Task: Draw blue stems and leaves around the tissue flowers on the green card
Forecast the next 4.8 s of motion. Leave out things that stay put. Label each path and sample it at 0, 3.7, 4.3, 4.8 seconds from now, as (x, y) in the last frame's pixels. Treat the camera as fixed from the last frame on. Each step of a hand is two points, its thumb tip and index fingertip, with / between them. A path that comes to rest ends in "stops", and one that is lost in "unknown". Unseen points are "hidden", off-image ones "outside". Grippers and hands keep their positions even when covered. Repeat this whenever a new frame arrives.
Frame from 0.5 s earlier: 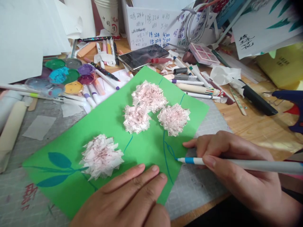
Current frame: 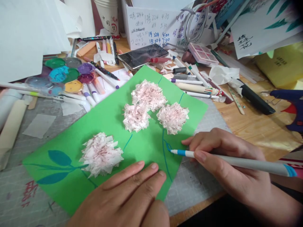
white marker with blue tip: (234, 161) hidden (234, 152) (235, 156)
left hand: (147, 209)/(144, 220) outside/(176, 205) (151, 209)/(145, 219) (155, 211)/(152, 209)

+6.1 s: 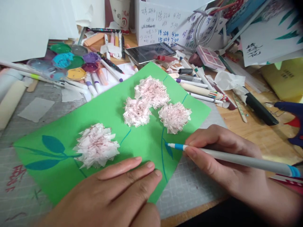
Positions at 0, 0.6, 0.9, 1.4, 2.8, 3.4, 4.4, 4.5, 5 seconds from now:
white marker with blue tip: (234, 158) (241, 157) (232, 158) (240, 153) (238, 153) (235, 153) (245, 165) (245, 165) (231, 159)
left hand: (148, 212)/(147, 205) (150, 208)/(146, 210) (150, 210)/(145, 210) (147, 215)/(143, 213) (151, 214)/(143, 217) (146, 211)/(145, 211) (143, 216)/outside (143, 212)/outside (146, 214)/outside
right hand: (186, 150)/(197, 157) (193, 153)/(202, 159) (186, 150)/(196, 157) (194, 154)/(205, 160) (191, 149)/(201, 156) (189, 147)/(198, 154) (194, 162)/(210, 171) (194, 161)/(209, 169) (187, 154)/(198, 160)

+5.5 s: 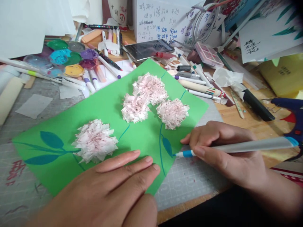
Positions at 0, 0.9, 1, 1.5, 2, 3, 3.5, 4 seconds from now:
white marker with blue tip: (237, 148) (237, 150) (237, 148) (238, 153) (237, 149) (235, 152) (236, 148) outside
left hand: (142, 208)/(134, 218) (157, 211)/(139, 214) (158, 211)/(139, 213) (157, 213)/(139, 214) (144, 207)/(135, 216) (150, 207)/(139, 213) (141, 207)/(134, 217) (153, 220)/(149, 203)
right hand: (191, 150)/(203, 157) (191, 150)/(205, 160) (191, 147)/(204, 157) (191, 152)/(205, 162) (192, 148)/(205, 158) (189, 152)/(203, 161) (196, 147)/(207, 154) (293, 147)/(283, 130)

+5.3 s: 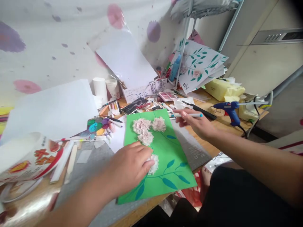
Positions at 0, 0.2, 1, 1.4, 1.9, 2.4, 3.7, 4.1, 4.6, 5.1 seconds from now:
white marker with blue tip: (187, 115) (196, 131) (192, 135) (192, 135) (192, 136) (191, 135) (193, 137) (191, 134) (194, 136) (195, 136)
left hand: (151, 159)/(149, 161) (164, 154)/(157, 157) (159, 155)/(160, 158) (162, 154)/(162, 157) (163, 154)/(162, 157) (163, 153)/(162, 156) (162, 155)/(166, 155) (161, 156)/(163, 156) (161, 154)/(164, 155) (162, 153)/(163, 155)
right hand: (180, 114)/(173, 115) (184, 131)/(182, 135) (179, 140)/(183, 140) (179, 140)/(182, 140) (179, 141)/(182, 142) (178, 138)/(182, 139) (180, 142)/(183, 143) (179, 137)/(183, 139) (180, 140)/(185, 143) (181, 142)/(186, 144)

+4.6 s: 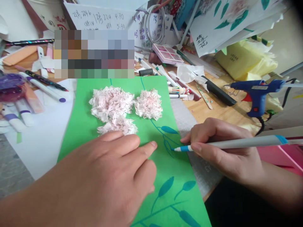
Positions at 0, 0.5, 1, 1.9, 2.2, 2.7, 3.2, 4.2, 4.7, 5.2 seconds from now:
white marker with blue tip: (231, 144) (231, 145) (230, 144) (224, 143) (225, 144) (224, 142) (225, 142) (233, 132) (237, 137) (234, 142)
left hand: (147, 172)/(151, 169) (150, 174)/(150, 169) (150, 175)/(151, 169) (154, 176)/(150, 170) (153, 174)/(151, 169) (151, 174)/(150, 171) (152, 182)/(152, 172) (148, 177)/(146, 177) (149, 177)/(142, 179) (146, 191)/(149, 178)
right hand: (191, 146)/(201, 152) (192, 150)/(202, 155) (191, 147)/(200, 152) (188, 145)/(197, 150) (187, 143)/(196, 149) (187, 143)/(195, 147) (188, 145)/(197, 151) (204, 128)/(210, 138) (199, 135)/(213, 140) (202, 140)/(217, 149)

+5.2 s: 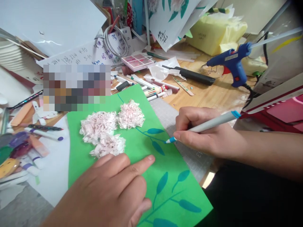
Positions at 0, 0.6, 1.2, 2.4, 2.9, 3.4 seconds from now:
white marker with blue tip: (204, 127) (206, 129) (207, 125) (209, 124) (208, 126) (212, 125)
left hand: (145, 193)/(148, 181) (142, 190)/(139, 196) (140, 190)/(139, 198) (139, 189)/(137, 201) (134, 190)/(138, 200) (139, 189)/(142, 194)
right hand: (178, 134)/(191, 138) (179, 138)/(198, 140) (180, 134)/(199, 136) (183, 135)/(202, 136) (180, 134)/(200, 137) (183, 135)/(202, 138)

